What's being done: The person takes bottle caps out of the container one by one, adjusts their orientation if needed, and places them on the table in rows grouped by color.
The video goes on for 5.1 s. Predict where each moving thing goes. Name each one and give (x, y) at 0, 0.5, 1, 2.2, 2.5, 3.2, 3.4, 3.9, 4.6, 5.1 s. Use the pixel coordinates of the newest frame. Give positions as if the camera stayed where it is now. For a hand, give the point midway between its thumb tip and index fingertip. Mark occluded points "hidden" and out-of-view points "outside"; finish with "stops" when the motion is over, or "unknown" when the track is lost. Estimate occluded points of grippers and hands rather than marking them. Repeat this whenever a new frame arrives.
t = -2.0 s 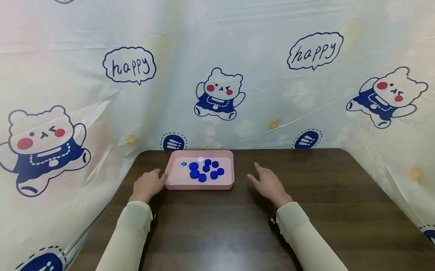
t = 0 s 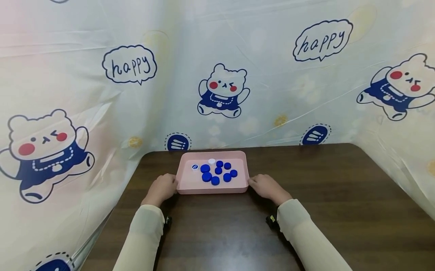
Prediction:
pink plastic tray: (212, 172) (223, 175) (230, 178) (247, 182) stops
left hand: (171, 185) (181, 188) (186, 193) (202, 198) (202, 198) (202, 178) (201, 173) (203, 167) stops
right hand: (242, 181) (254, 188) (261, 190) (279, 194) (279, 193) (278, 193) (278, 193) (278, 193) (277, 193) (271, 180)

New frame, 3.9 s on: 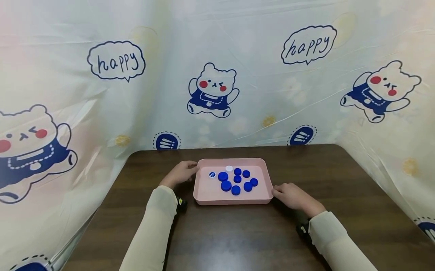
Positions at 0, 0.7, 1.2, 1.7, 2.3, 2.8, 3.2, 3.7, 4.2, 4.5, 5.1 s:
right hand: (265, 191) (264, 192) (259, 179) (228, 159) (209, 169) (210, 175) (210, 177) (212, 179) stops

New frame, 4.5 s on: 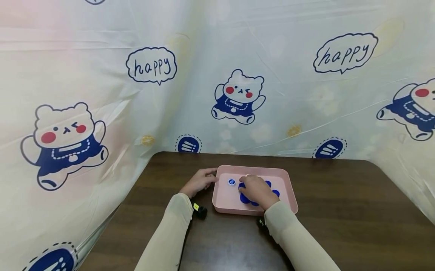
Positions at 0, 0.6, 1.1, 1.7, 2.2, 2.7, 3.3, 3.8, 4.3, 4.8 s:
large blue bottle cap: (243, 187) (244, 187) (243, 186) (243, 185) (243, 183) (243, 182) (242, 181) (242, 183) (238, 186) (230, 196)
right hand: (233, 186) (234, 185) (235, 185) (235, 183) (234, 181) (232, 179) (230, 181) (231, 184) (227, 188) (220, 198)

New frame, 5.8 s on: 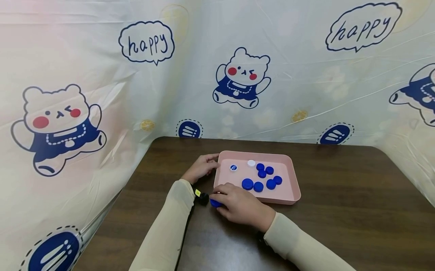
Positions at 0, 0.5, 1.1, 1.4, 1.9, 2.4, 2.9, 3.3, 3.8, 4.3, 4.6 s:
large blue bottle cap: (217, 202) (215, 207) (213, 213) (213, 213) (211, 214) (211, 213) stops
right hand: (206, 204) (205, 209) (204, 214) stops

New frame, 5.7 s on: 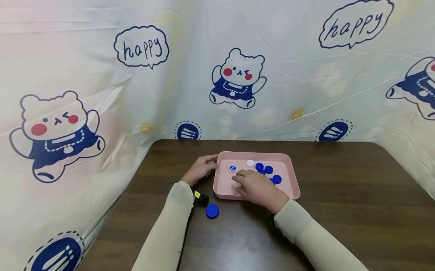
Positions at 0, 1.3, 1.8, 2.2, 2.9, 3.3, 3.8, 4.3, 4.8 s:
right hand: (228, 185) (235, 186) (237, 186) (237, 186) (236, 185) (235, 186) (235, 189) (236, 187) (233, 181)

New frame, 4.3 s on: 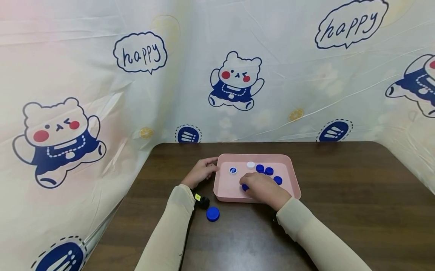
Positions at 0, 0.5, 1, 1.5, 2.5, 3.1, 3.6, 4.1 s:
large blue bottle cap: (245, 187) (244, 182) (241, 184) (239, 185) (234, 190) (231, 193) (229, 196) (226, 203)
right hand: (236, 189) (233, 183) (230, 186) (227, 187) (223, 193) unknown

